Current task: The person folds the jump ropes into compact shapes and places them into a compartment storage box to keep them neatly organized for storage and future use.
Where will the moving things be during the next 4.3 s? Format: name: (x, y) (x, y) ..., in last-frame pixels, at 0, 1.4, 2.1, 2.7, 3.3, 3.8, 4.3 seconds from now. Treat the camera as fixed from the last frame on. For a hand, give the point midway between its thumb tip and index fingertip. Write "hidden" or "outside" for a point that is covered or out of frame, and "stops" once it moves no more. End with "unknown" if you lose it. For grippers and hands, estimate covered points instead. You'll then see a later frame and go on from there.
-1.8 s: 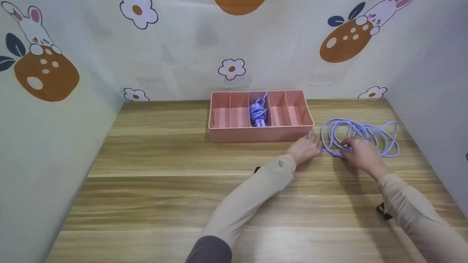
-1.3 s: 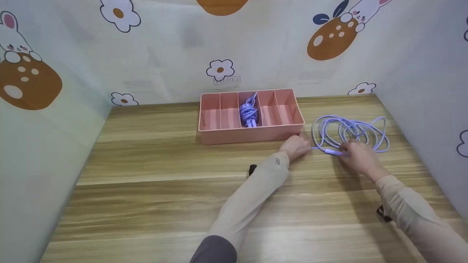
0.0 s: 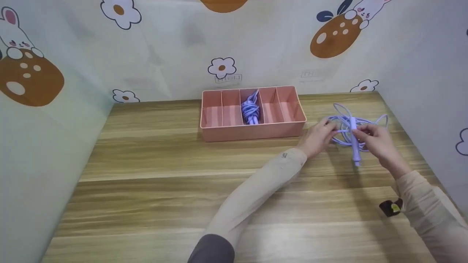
purple jump rope: (353, 133) (324, 133) (300, 144) (294, 145) (290, 152) (279, 145) (272, 132)
left hand: (334, 133) (308, 138) (294, 160) (282, 163) (276, 170) (265, 166) (262, 154)
right hand: (349, 134) (308, 140) (300, 139) (298, 139) (295, 145) (298, 132) (285, 134)

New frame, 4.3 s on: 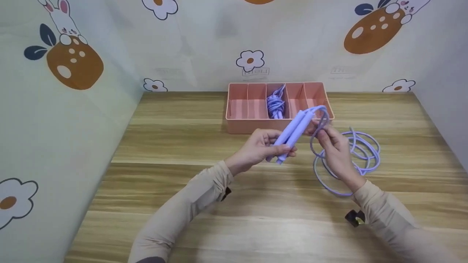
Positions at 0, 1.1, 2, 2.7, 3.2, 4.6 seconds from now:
purple jump rope: (300, 126) (281, 126) (304, 170) (293, 151) (283, 146) (260, 119)
left hand: (289, 148) (274, 140) (282, 168) (274, 151) (267, 149) (245, 129)
right hand: (313, 129) (290, 155) (283, 158) (285, 151) (278, 150) (280, 173)

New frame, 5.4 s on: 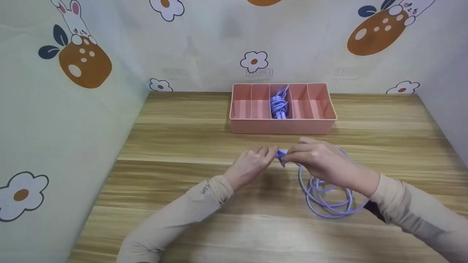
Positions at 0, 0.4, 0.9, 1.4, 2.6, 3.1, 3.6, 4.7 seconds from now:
purple jump rope: (287, 157) (301, 177) (299, 170) (288, 154) (246, 118) (247, 116) (273, 133) (305, 196)
left hand: (268, 153) (276, 167) (276, 163) (267, 151) (235, 126) (235, 124) (252, 134) (285, 184)
right hand: (288, 160) (289, 154) (283, 144) (281, 148) (285, 164) (282, 172) (288, 161) (287, 155)

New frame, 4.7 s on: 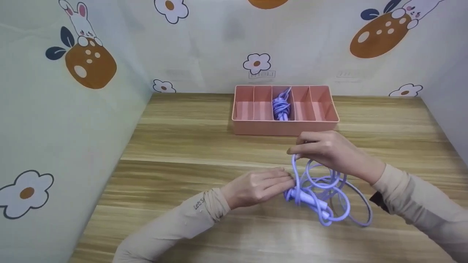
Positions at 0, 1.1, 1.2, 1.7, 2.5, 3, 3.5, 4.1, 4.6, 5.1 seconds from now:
purple jump rope: (307, 198) (299, 178) (299, 179) (293, 168) (275, 127) (258, 119) (254, 118) (280, 148) (295, 190) (301, 187)
left hand: (287, 185) (276, 170) (274, 172) (271, 166) (260, 132) (247, 125) (246, 125) (263, 146) (281, 178) (286, 181)
right hand: (290, 156) (289, 151) (294, 151) (291, 147) (283, 155) (287, 162) (293, 165) (302, 157) (302, 151) (291, 148)

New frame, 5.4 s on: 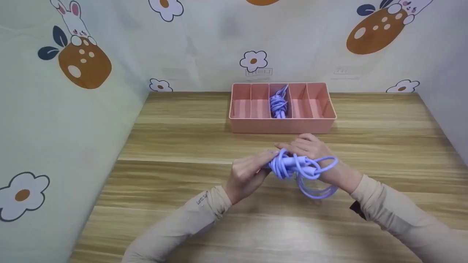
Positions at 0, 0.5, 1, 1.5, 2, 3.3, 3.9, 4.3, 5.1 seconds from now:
purple jump rope: (290, 164) (281, 146) (265, 134) (259, 129) (261, 127) (280, 171) (292, 186) (289, 165) (285, 161)
left hand: (273, 162) (263, 148) (253, 138) (248, 134) (250, 132) (266, 167) (279, 181) (276, 166) (275, 161)
right hand: (279, 153) (279, 160) (273, 169) (273, 173) (274, 172) (293, 150) (283, 158) (277, 149) (272, 153)

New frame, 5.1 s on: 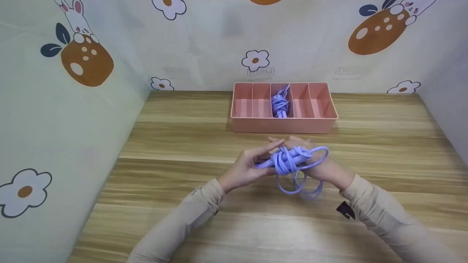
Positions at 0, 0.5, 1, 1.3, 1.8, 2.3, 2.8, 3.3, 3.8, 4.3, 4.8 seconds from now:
purple jump rope: (287, 160) (284, 159) (253, 135) (241, 128) (234, 121) (262, 143) (284, 201) (282, 170) (265, 140) (253, 123) (240, 119)
left hand: (277, 160) (274, 159) (248, 142) (236, 133) (230, 126) (255, 144) (276, 198) (271, 169) (254, 143) (242, 127) (231, 124)
right hand: (274, 152) (277, 147) (291, 158) (297, 170) (306, 175) (316, 159) (316, 129) (298, 132) (286, 149) (277, 164) (278, 176)

